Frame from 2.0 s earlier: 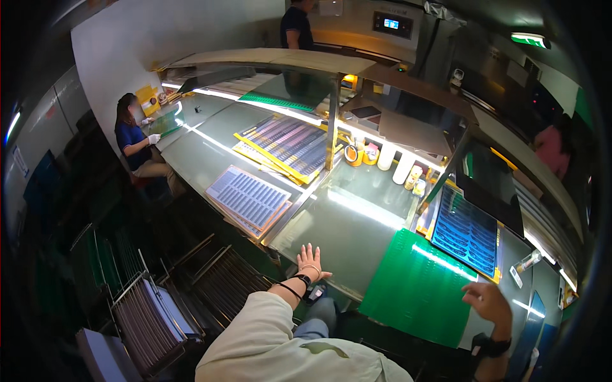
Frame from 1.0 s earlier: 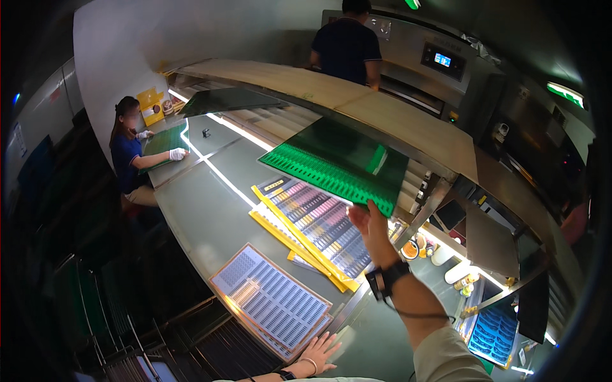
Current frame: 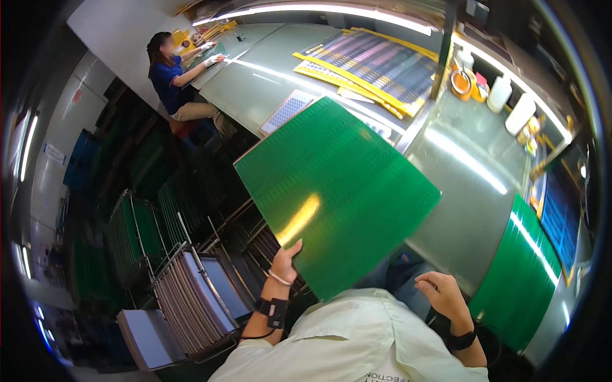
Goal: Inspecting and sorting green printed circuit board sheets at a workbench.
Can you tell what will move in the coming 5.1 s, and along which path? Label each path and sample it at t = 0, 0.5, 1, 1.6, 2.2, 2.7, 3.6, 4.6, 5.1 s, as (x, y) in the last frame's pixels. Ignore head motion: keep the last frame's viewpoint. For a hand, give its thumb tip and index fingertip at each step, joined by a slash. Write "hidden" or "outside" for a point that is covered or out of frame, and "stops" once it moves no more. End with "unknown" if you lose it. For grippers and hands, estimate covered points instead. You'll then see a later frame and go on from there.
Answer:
green circuit board sheet: (337, 191) (334, 202) (342, 177) (337, 172) (336, 178) (334, 182) (340, 183) stops
transparent dotted film sheet: hidden hidden hidden hidden (338, 179) (356, 140) (387, 82) (373, 72) (366, 69)
left hand: (300, 243)/(302, 234) (318, 244)/(321, 235) (340, 243)/(343, 235) (336, 245)/(341, 237) (314, 237)/(333, 233) (327, 243)/(329, 235) (328, 243)/(330, 234) (332, 243)/(335, 235) (333, 242)/(335, 234)
right hand: (420, 285)/(418, 282) (403, 305)/(406, 298) (374, 295)/(379, 277) (372, 293)/(374, 290) (390, 247)/(389, 253) (475, 83)/(463, 89) outside outside outside/(440, 3)

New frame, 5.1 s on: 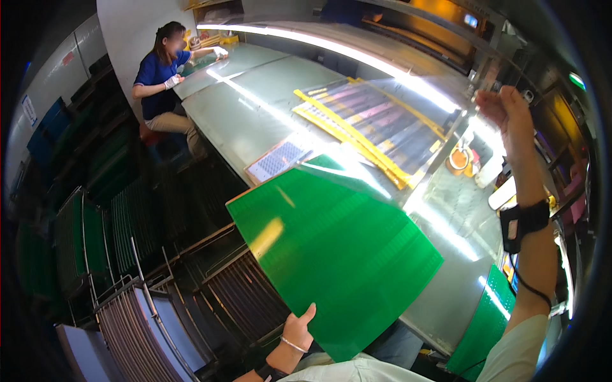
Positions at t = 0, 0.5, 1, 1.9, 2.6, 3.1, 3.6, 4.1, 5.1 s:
green circuit board sheet: (333, 250) (336, 238) (343, 251) (322, 201) (321, 205) (330, 217) (337, 221) (321, 218) (315, 196)
green circuit board sheet: (483, 325) (483, 325) (483, 325) (484, 336) (478, 347) (464, 320) (445, 307) stops
transparent dotted film sheet: (397, 134) (353, 228) (340, 248) (316, 197) (316, 202) (320, 212) (330, 217) (319, 216) (384, 117)
left hand: (313, 307)/(315, 298) (303, 296)/(312, 291) (283, 288)/(306, 282) (252, 247)/(267, 243) (262, 236)/(274, 243) (282, 273)/(283, 278) (302, 285)/(299, 298) (291, 289)/(312, 301) (292, 244)/(284, 254)
right hand: (504, 88)/(494, 93) (416, 295)/(414, 294) (429, 343)/(422, 345) (468, 380)/(461, 376) outside/(425, 380) (409, 371)/(400, 364) (397, 379)/(388, 380) (326, 318)/(325, 303) (493, 191)/(503, 190)

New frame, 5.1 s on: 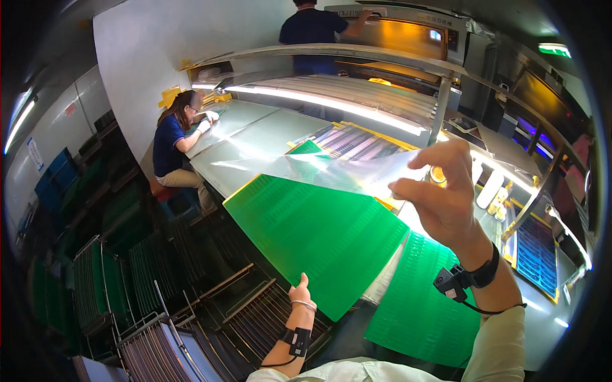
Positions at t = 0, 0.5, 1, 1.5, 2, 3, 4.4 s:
transparent dotted film sheet: (325, 170) (321, 180) (319, 166) (405, 276) (440, 304) (457, 314) (489, 287)
left hand: (303, 271)/(298, 282) (307, 266)/(300, 280) (301, 261)/(295, 275) (258, 271)/(291, 268) (374, 278)/(380, 270) (389, 269)/(393, 260) (385, 224)/(380, 222)
right hand: (405, 192)/(406, 190) (376, 202)/(377, 202) (418, 148)/(413, 144) (551, 252)/(539, 242) (489, 362)/(488, 360) (484, 379)/(483, 380) unknown

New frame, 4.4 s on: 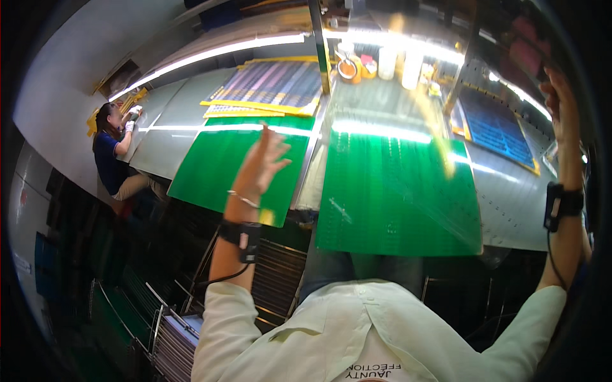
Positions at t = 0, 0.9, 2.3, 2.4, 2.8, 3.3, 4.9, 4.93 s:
transparent dotted film sheet: (411, 153) (412, 203) (398, 188) (396, 191) (396, 199) (398, 198) (402, 191) (403, 191)
left hand: (260, 128)/(275, 134) (303, 166)/(308, 160) (328, 139)/(331, 134) (328, 142)/(331, 138) (330, 147)/(332, 144) (334, 154)/(336, 152) (331, 151)/(333, 149) (331, 151)/(333, 148)
right hand: (551, 71)/(544, 66) (469, 270)/(470, 268) (484, 260)/(481, 262) (486, 259)/(484, 261) (489, 259)/(486, 261) (490, 264)/(487, 265) stops

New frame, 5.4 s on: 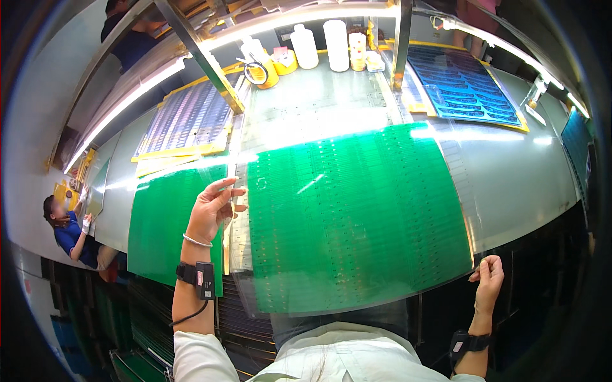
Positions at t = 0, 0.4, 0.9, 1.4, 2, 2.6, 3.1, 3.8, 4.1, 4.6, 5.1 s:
green circuit board sheet: (356, 220) (356, 220) (356, 220) (356, 220) (356, 220) (356, 220) (356, 220) (356, 220) (372, 184) (428, 202) (493, 174)
transparent dotted film sheet: (354, 201) (342, 193) (344, 167) (351, 79) (269, 93) (241, 99) (202, 164) (191, 209) stops
left hand: (227, 189)/(234, 180) (218, 189)/(226, 179) (206, 162)/(214, 148) (151, 132)/(160, 103) (130, 190)/(128, 165) (115, 219)/(110, 192) (113, 242)/(112, 228) (167, 270)/(165, 266) (166, 262)/(168, 260) (168, 261)/(175, 261) (172, 261)/(177, 257)
right hand: (485, 260)/(483, 263) (487, 257)/(484, 261) (497, 236)/(494, 238) (514, 219)/(500, 167) (485, 181)/(480, 134) (460, 177)/(456, 142) (372, 154)/(359, 142) (416, 259)/(410, 264) (432, 227)/(418, 226) (458, 258)/(448, 253) (518, 236)/(514, 226)

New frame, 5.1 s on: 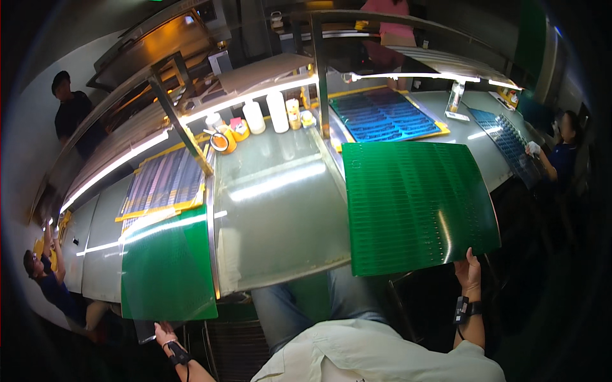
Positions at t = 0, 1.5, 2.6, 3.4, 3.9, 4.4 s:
green circuit board sheet: (421, 205) (369, 123) (377, 122) stops
transparent dotted film sheet: (161, 275) (146, 294) (117, 352) (113, 378) (85, 335) (83, 308)
left hand: (152, 320)/(156, 317) (143, 348)/(142, 344) unknown
right hand: (470, 247)/(465, 239) (378, 132)/(381, 137) (220, 313)/(215, 304) (187, 302)/(181, 292) (161, 271)/(146, 258) (174, 247)/(158, 233)

